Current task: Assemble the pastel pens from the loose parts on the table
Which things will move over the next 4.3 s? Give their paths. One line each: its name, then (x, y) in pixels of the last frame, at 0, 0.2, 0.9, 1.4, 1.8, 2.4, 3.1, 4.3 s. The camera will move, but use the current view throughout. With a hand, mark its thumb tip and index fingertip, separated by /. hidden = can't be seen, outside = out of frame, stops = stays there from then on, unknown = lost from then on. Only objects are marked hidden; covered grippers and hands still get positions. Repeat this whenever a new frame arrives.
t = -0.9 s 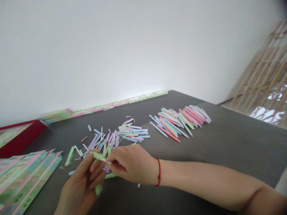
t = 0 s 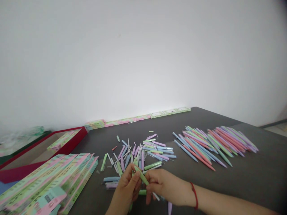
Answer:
green pen upper barrel: (142, 176) (143, 177) (152, 155) (154, 158) (149, 166) (152, 168) hidden hidden
white pen refill: (155, 195) (154, 199) (148, 177) (147, 180) hidden hidden hidden hidden
green pen lower barrel: (131, 206) (131, 207) (144, 190) (143, 189) (140, 197) hidden hidden hidden
left hand: (140, 170)/(137, 176) (142, 170)/(139, 177) (148, 199)/(148, 170) (146, 189)/(151, 167) (144, 176)/(150, 177) (147, 178)/(147, 188) (146, 192)/(149, 191) (144, 194)/(146, 183)
right hand: (151, 191)/(145, 192) (149, 193)/(143, 192) (148, 166)/(146, 169) (149, 169)/(145, 170) (144, 176)/(138, 172) (152, 171)/(150, 170) (149, 185)/(158, 196) (151, 189)/(157, 196)

